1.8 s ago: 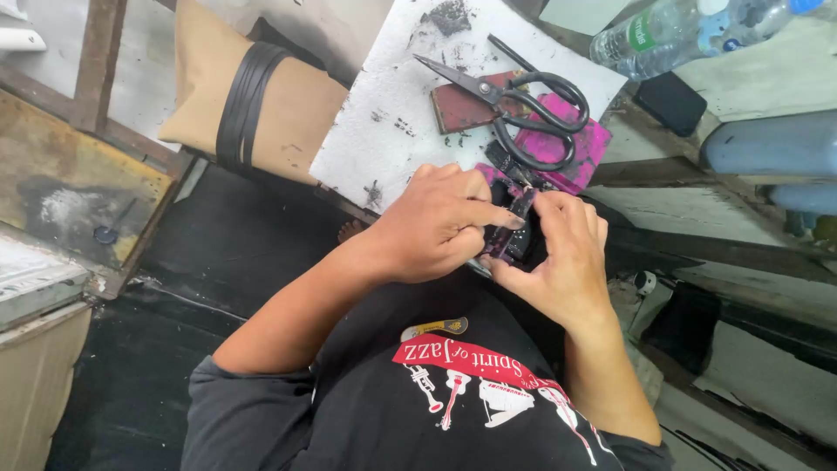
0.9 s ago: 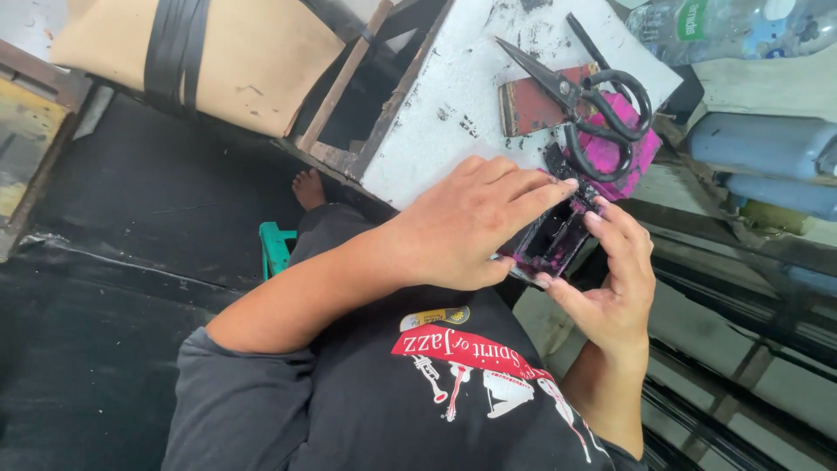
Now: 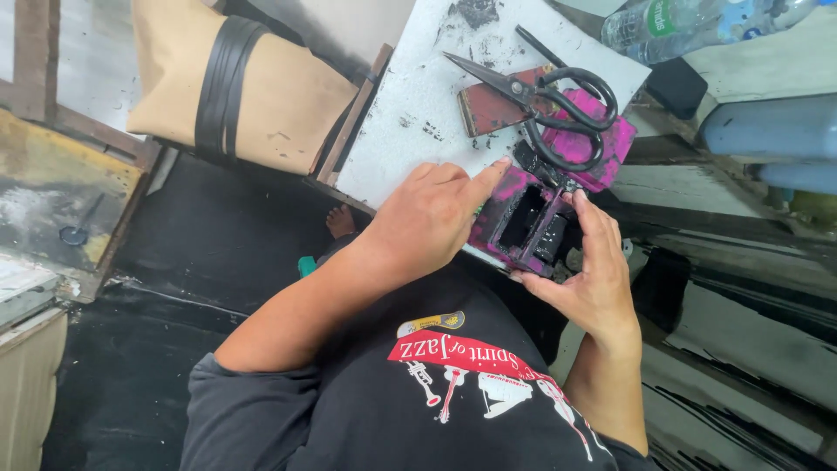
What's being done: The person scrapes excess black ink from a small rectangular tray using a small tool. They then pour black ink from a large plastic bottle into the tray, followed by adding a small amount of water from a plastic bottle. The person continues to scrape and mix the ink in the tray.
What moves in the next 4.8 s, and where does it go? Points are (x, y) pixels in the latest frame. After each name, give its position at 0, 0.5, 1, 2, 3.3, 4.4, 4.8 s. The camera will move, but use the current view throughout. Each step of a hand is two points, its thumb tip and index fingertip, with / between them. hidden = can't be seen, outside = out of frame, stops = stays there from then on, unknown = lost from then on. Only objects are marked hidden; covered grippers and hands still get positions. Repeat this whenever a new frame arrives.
purple U-shaped tray lid: (513, 218) (513, 218) (513, 218) (526, 224) (548, 238) (487, 165) (547, 188)
thin black scraping stick: hidden hidden hidden hidden hidden (576, 187) (611, 235)
small lime green clip: (477, 209) (473, 207) (465, 181) hidden hidden hidden hidden
left hand: (469, 205)/(499, 164) (462, 204)/(490, 168) (461, 198)/(483, 160) (493, 256)/(546, 174) (514, 272)/(569, 201) (450, 202)/(478, 151) (511, 190)/(504, 176)
right hand: (515, 274)/(581, 192) (512, 273)/(585, 204) (510, 269)/(590, 196) (528, 268)/(603, 195) (529, 298)/(648, 212) (598, 207)/(595, 203) (647, 244)/(640, 245)

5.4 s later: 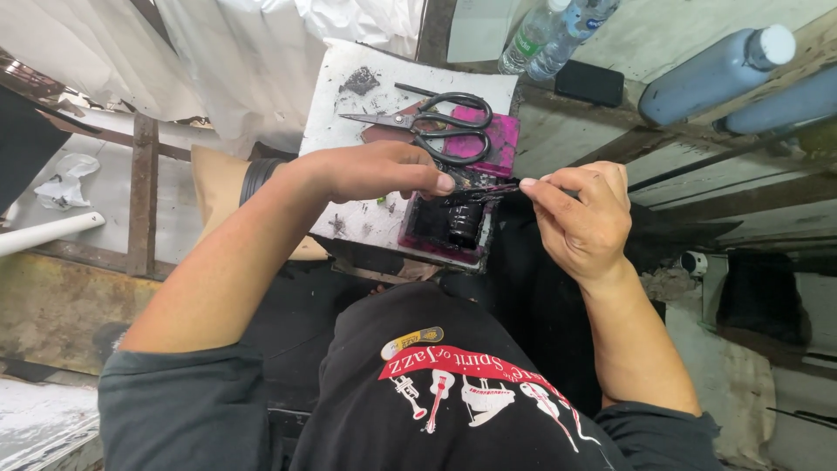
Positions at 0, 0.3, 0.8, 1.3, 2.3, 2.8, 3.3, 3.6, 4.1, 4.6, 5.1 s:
purple U-shaped tray lid: (466, 184) (462, 184) (449, 190) (446, 189) (420, 201) (387, 193) (369, 188) (373, 194) (405, 183) (432, 165) (441, 175)
thin black scraping stick: (510, 188) (501, 188) (481, 195) (479, 201) (505, 210) (493, 216) (457, 257) (472, 264) (487, 223) (485, 180) (479, 179)
left hand: (448, 186)/(428, 200) (439, 188)/(418, 196) (435, 200)/(415, 193) (429, 193)/(415, 184) (407, 241)/(407, 149) (374, 237)/(370, 147) (362, 234)/(349, 154) (366, 236)/(358, 161) (383, 212)/(403, 163) (402, 150)/(414, 185) (425, 165)/(421, 194)
right hand: (533, 184)/(524, 185) (526, 185)/(516, 187) (505, 187)/(496, 190) (500, 206)/(494, 208) (524, 223)/(520, 216) (518, 222)/(510, 220) (483, 271)/(477, 272) (499, 277)/(493, 277) (504, 232)/(498, 226) (515, 178)/(505, 180) (511, 178)/(496, 176)

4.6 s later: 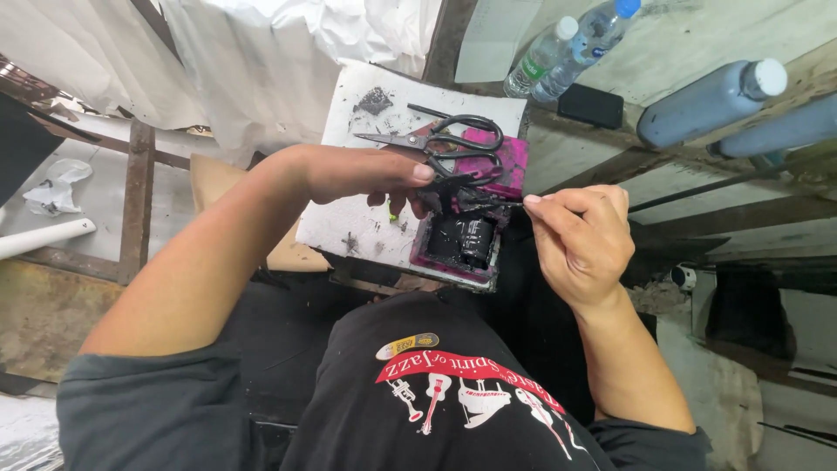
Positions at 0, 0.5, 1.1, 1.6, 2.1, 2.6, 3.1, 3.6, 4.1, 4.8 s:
purple U-shaped tray lid: (454, 187) (463, 198) (458, 202) (402, 207) (392, 218) (361, 197) (363, 192) (358, 202) stops
thin black scraping stick: (505, 203) (498, 202) (490, 218) (475, 270) (484, 263) (490, 241) (498, 228) (502, 221) (498, 227) hidden
left hand: (424, 172)/(430, 204) (449, 188)/(438, 213) (445, 196)/(424, 216) (385, 241)/(392, 175) (380, 265)/(379, 175) (349, 243)/(344, 158) (351, 233)/(347, 153) (348, 232)/(343, 145) (343, 253)/(333, 172) (296, 232)/(267, 180)
right hand: (535, 201)/(525, 204) (530, 201)/(516, 199) (519, 217)/(508, 217) (498, 283)/(495, 285) (510, 275)/(502, 271) (517, 247)/(509, 241) (521, 234)/(517, 229) (523, 227)/(519, 220) (518, 238)/(517, 229) (788, 219)/(836, 223)

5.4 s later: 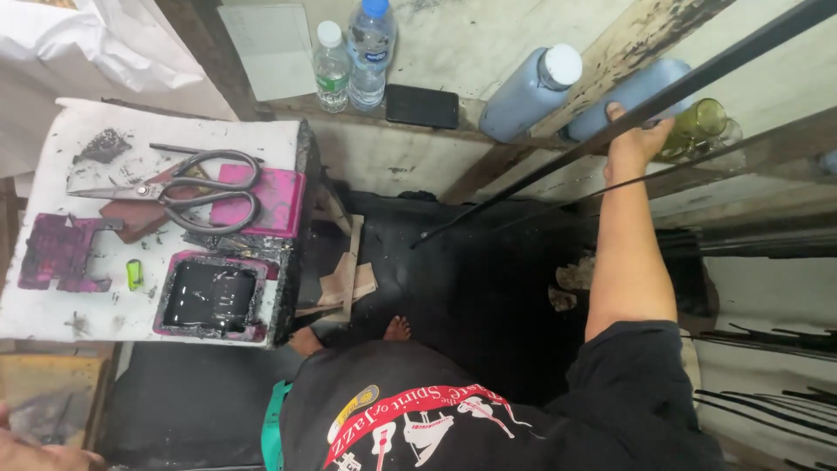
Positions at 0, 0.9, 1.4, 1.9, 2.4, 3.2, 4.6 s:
large blue ink bottle with dark neck: (630, 102) (556, 288) (371, 201) (349, 191) (313, 207) (275, 168) (229, 156)
ink-stained bottle cap: hidden (372, 318) (166, 309) (180, 300) (170, 296) (154, 289) (130, 276)
left hand: (2, 410)/(39, 369) (349, 391)/(321, 302) (174, 343)/(163, 272) (142, 322)/(194, 254) (158, 257)/(220, 275) (168, 311)/(156, 235) (74, 260)/(171, 263)
right hand: (611, 104)/(670, 110) (543, 369)/(564, 291) (331, 268)/(366, 195) (289, 274)/(295, 217) (183, 307)/(221, 252) (168, 243)/(198, 191) (117, 241)/(147, 162)

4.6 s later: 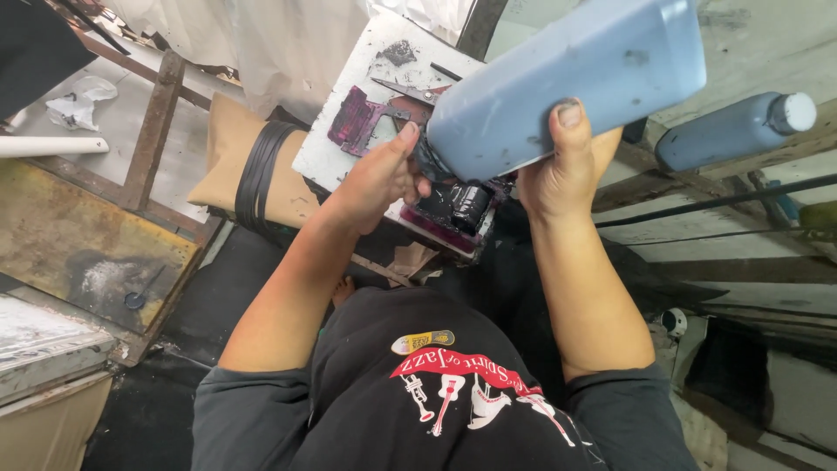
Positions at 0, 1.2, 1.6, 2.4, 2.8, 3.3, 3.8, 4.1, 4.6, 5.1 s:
large blue ink bottle with dark neck: (562, 85) (587, 101) (595, 118) (587, 128) (589, 127) (617, 139) (618, 133) (617, 131) (611, 128) (617, 121)
ink-stained bottle cap: (425, 157) (428, 171) (432, 172) (436, 178) (432, 181) (449, 182) (461, 177) (465, 172) (460, 172) (464, 156)
left hand: (411, 126)/(445, 160) (417, 160)/(434, 173) (421, 164)/(438, 166) (428, 185)/(443, 179) (424, 186)/(430, 191) (439, 177)/(462, 170) (468, 208)/(464, 152) (489, 204)/(460, 143) (469, 203)/(456, 146) (470, 191)/(443, 141)
right hand: (567, 106)/(594, 58) (627, 110)/(607, 96) (664, 107)/(620, 74) (647, 114)/(583, 90) (656, 121)/(609, 82) (669, 177)/(657, 117) (649, 154)/(656, 118) (639, 144)/(659, 110) (639, 138)/(656, 106) (649, 135)/(663, 107)

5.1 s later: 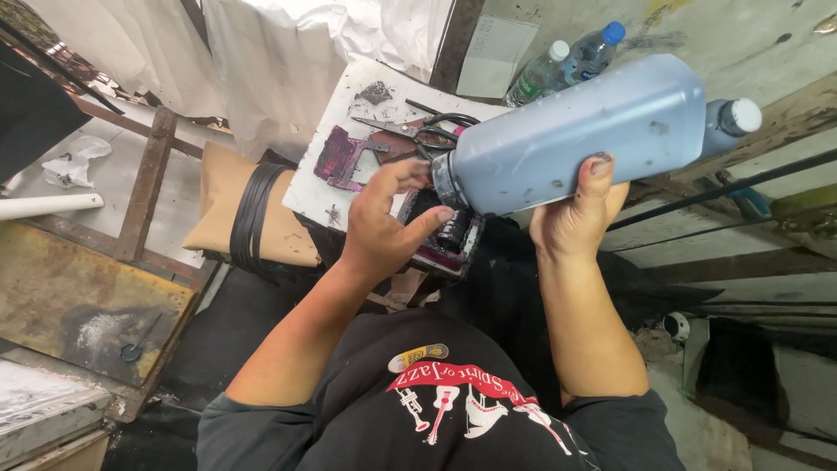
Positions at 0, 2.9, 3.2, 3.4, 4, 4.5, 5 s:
large blue ink bottle with dark neck: (575, 137) (781, 158) (779, 158) (786, 164) (820, 160) stops
large blue bottle with white cap: (725, 127) (725, 127) (725, 127) (725, 127) (716, 133) (708, 139) (795, 192)
right hand: (604, 147)/(615, 122) (728, 172)/(795, 175) (722, 176)/(779, 179) (730, 186)/(789, 190) (676, 156)/(752, 112) (679, 146)/(737, 119) (753, 205)/(821, 200)

